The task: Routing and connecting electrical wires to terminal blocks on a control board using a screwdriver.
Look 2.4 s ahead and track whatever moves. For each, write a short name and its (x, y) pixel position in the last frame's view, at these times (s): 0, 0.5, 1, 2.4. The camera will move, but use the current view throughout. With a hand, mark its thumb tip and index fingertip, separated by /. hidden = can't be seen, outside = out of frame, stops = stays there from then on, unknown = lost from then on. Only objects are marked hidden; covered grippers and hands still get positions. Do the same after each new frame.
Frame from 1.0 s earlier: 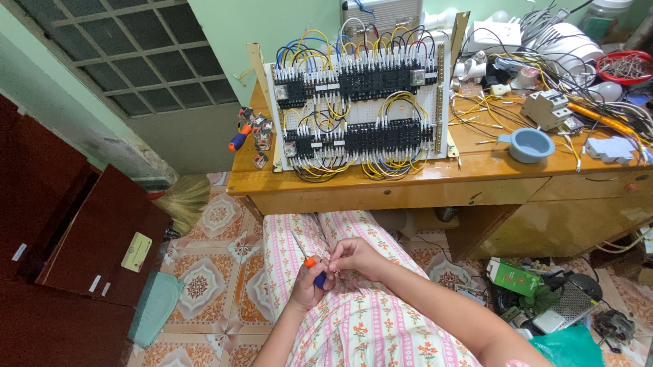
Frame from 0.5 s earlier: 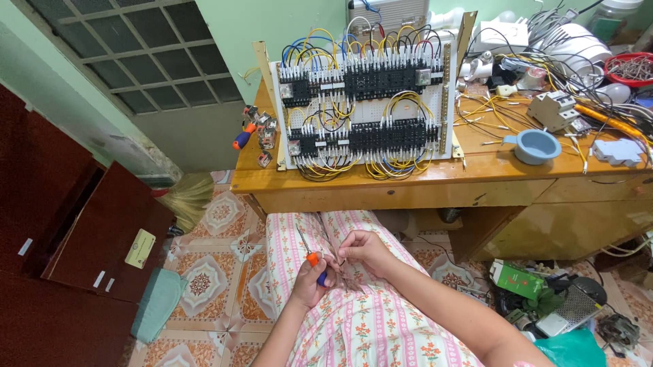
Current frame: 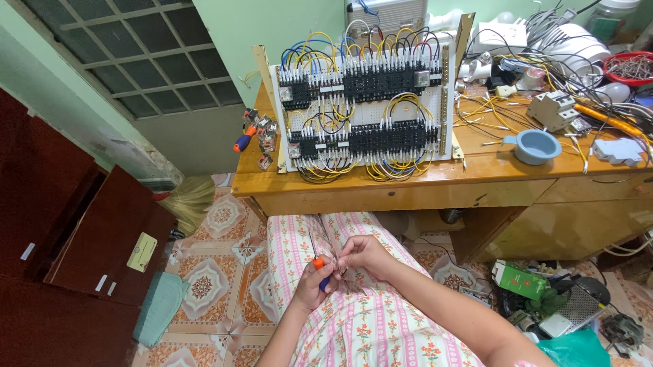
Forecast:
short thin dark wire: (339, 270) (338, 268) (337, 267) (379, 117)
left hand: (332, 266)/(333, 270) (328, 259)/(332, 263) (337, 262)/(339, 264) (325, 258)/(329, 243)
right hand: (339, 263)/(344, 259) (339, 261)/(338, 253) (335, 258)/(338, 257) (372, 114)/(371, 104)

